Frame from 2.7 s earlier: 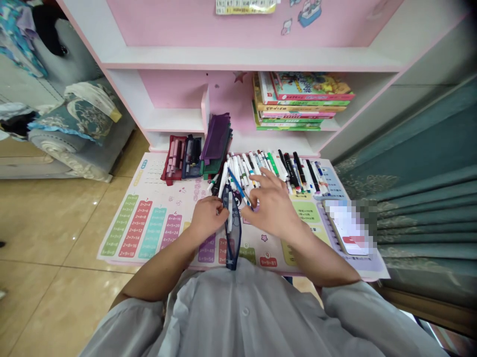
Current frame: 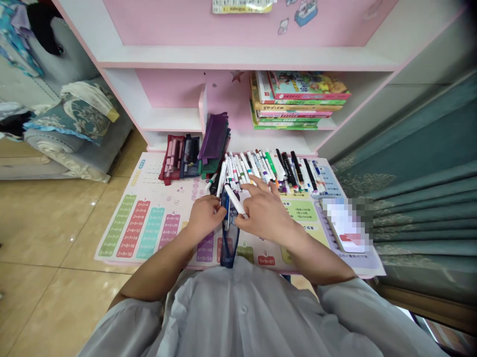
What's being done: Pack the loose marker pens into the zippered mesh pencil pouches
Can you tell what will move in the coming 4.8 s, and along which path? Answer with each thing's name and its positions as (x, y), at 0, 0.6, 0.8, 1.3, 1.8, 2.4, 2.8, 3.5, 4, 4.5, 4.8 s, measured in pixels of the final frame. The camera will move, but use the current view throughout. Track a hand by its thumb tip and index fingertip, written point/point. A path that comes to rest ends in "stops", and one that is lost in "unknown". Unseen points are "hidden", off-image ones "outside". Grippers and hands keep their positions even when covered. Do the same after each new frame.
white marker: (235, 200) (230, 205) (230, 211) (228, 211) (230, 213) (230, 213) (230, 213) hidden hidden hidden hidden
white marker with green band: hidden hidden hidden hidden hidden (232, 171) (234, 173) (230, 202) (228, 211) stops
right hand: (241, 215)/(246, 221) (231, 216)/(232, 212) (227, 219)/(229, 211) (226, 211)/(230, 211) (231, 180)/(237, 182) (234, 181)/(238, 178) (238, 182)/(239, 184) (235, 214)/(235, 215) (231, 207)/(232, 208) (234, 181)/(239, 182) (234, 182)/(238, 181)

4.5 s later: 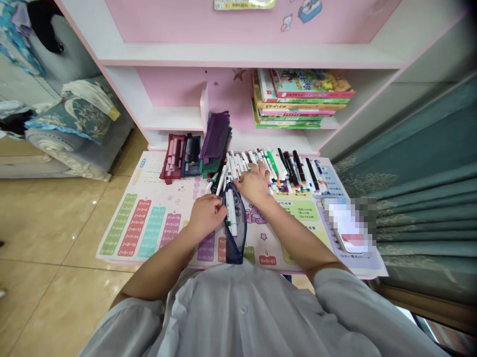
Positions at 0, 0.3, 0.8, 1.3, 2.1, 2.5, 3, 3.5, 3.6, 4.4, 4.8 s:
navy mesh pencil pouch: (236, 225) (235, 225) (235, 225) (233, 228) (235, 228) (235, 224) (235, 224) (235, 224) (235, 224) (233, 227) (233, 234)
white marker with magenta band: (238, 166) (239, 166) (240, 173) (235, 206) (233, 207) (235, 209) (235, 209) (235, 209) (235, 209) hidden hidden
white marker with teal band: hidden hidden hidden hidden hidden (248, 163) (248, 165) (249, 165) (249, 165) (234, 207) (233, 205)
right hand: (235, 180)/(240, 181) (236, 182)/(239, 181) (243, 188)/(245, 193) (239, 218)/(240, 214) (235, 201)/(235, 199) (252, 174)/(254, 172) (253, 174)/(257, 169) (253, 175)/(260, 172) (254, 175)/(260, 172) (238, 219)/(239, 214) (229, 217)/(230, 212)

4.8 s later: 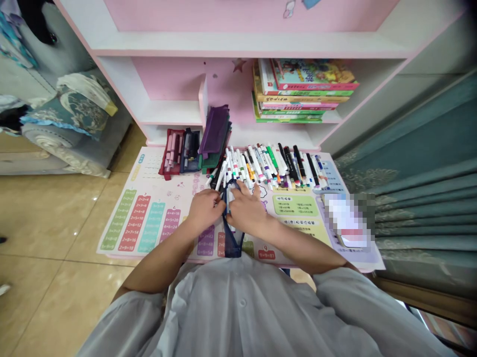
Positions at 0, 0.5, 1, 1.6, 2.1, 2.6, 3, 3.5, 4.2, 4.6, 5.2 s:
navy mesh pencil pouch: (233, 229) (231, 220) (214, 217) (214, 218) (237, 194) (238, 196) (249, 192) (252, 193) (249, 195) (242, 199) (240, 199)
white marker with teal band: (232, 200) (231, 208) (221, 209) (220, 211) hidden hidden hidden hidden hidden hidden hidden
left hand: (220, 201)/(220, 207) (219, 200)/(222, 206) (211, 198)/(213, 204) (217, 200)/(215, 207) (215, 205)/(207, 201) (220, 199)/(218, 196) (220, 200)/(220, 197) (220, 200)/(220, 198) (219, 199)/(219, 196) stops
right hand: (228, 212)/(230, 207) (236, 189)/(226, 188) (244, 207)/(233, 190) (241, 200)/(241, 203) (264, 188)/(265, 191) (241, 189)/(242, 190) (217, 191)/(218, 194) (216, 194)/(218, 195) (224, 191)/(225, 197) (227, 191)/(227, 196) (230, 191)/(231, 195)

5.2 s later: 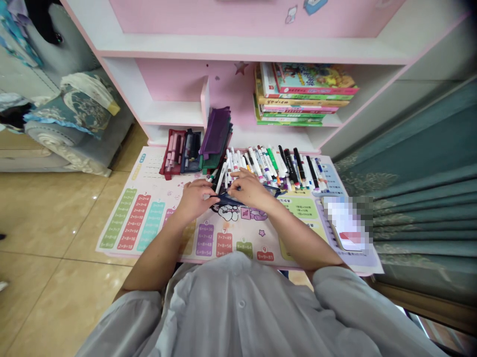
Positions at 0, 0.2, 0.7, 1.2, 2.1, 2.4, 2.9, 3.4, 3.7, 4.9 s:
left hand: (217, 199)/(217, 197) (216, 198)/(216, 197) (214, 197)/(214, 198) (211, 196)/(211, 197) (206, 195)/(209, 195) (204, 194)/(209, 195) stops
right hand: (230, 192)/(231, 196) (231, 191)/(231, 195) (233, 191)/(234, 196) (235, 191)/(235, 196) (237, 190)/(237, 196) (239, 189)/(239, 195) (243, 188)/(244, 195) (245, 188)/(246, 195) (249, 188)/(249, 194) (257, 187)/(261, 191)

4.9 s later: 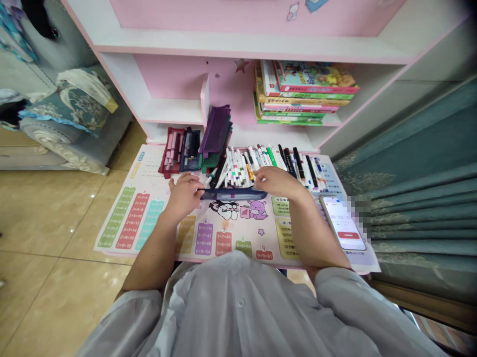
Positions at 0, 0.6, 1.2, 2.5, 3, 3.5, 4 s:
navy mesh pencil pouch: (235, 194) (235, 194) (236, 194) (243, 192) (186, 157) (172, 154) hidden
left hand: (201, 191)/(205, 192) (201, 191)/(204, 192) (200, 191)/(204, 192) (214, 194)/(213, 197) (164, 167)/(165, 169) (160, 152)/(160, 150) unknown

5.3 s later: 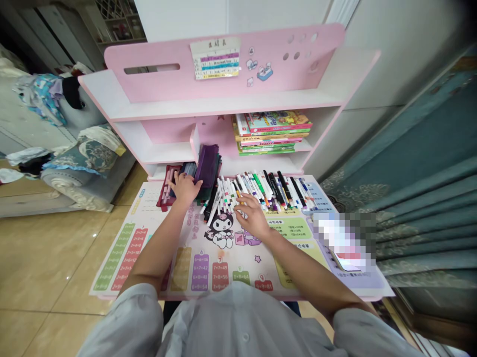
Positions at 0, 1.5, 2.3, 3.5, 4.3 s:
purple mesh pencil pouch: (206, 167) (231, 228) (239, 228) stops
left hand: (201, 181)/(195, 182) (216, 232)/(209, 229) (219, 235)/(214, 239) stops
right hand: (237, 210)/(233, 213) (231, 228)/(233, 231) (213, 232)/(216, 235) (223, 229)/(225, 235) (226, 229)/(228, 234)

